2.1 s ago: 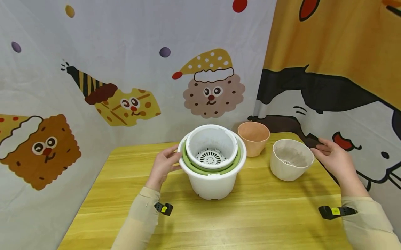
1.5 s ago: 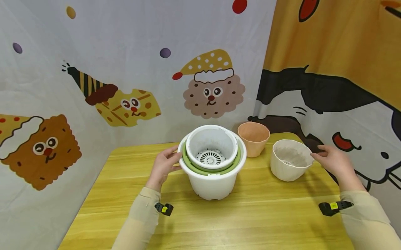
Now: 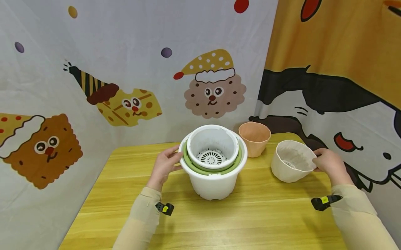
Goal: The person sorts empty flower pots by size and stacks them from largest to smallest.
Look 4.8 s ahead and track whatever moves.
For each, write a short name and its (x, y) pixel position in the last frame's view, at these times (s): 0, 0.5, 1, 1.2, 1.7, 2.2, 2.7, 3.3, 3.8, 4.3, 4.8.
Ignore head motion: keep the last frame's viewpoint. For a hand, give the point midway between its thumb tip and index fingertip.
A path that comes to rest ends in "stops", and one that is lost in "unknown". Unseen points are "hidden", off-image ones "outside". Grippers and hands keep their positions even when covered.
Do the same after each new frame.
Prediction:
cream plastic flower pot: (293, 161) (295, 160) (294, 153) (292, 148) (287, 141) (283, 134) (275, 126) (254, 119) (240, 120) (230, 125) (224, 132)
right hand: (319, 159) (322, 158) (320, 150) (318, 145) (313, 136) (309, 128) (298, 119) (276, 108) (260, 107) (248, 110) (240, 115)

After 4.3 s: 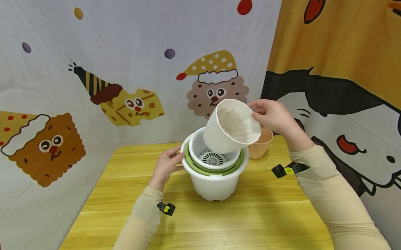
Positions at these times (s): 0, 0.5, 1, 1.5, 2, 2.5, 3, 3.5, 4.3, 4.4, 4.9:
cream plastic flower pot: (232, 126) (226, 133) (224, 136) (221, 138) (219, 141) (217, 142) (216, 144) stops
right hand: (251, 111) (242, 116) (238, 118) (236, 119) (232, 124) (229, 126) (228, 126) (227, 128) stops

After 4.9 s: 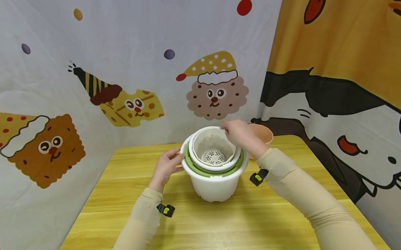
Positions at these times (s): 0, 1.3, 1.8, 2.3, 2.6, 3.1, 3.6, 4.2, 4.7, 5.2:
right hand: (225, 131) (225, 133) (230, 128) (243, 126) (253, 128) (265, 130) (273, 129) (276, 130) (276, 133) (274, 135)

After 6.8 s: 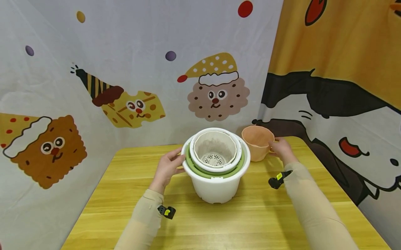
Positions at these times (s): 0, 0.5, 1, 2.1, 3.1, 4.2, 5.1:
peach plastic flower pot: (258, 142) (259, 144) (261, 145) (264, 147) (268, 145) (273, 125) (261, 112)
right hand: (275, 140) (277, 142) (279, 145) (283, 149) (288, 147) (297, 128) (284, 113)

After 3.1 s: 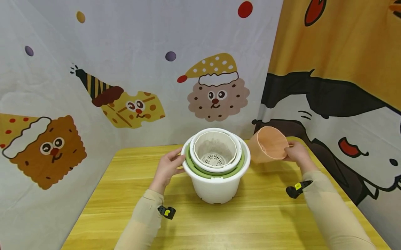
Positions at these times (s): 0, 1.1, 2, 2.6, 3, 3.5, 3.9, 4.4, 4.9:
peach plastic flower pot: (268, 145) (273, 125) (261, 113) (249, 114) (242, 119) (234, 127) (229, 133) (226, 138) (223, 140)
right hand: (288, 147) (296, 128) (284, 113) (273, 112) (264, 113) (255, 118) (250, 121) (243, 123) (238, 124)

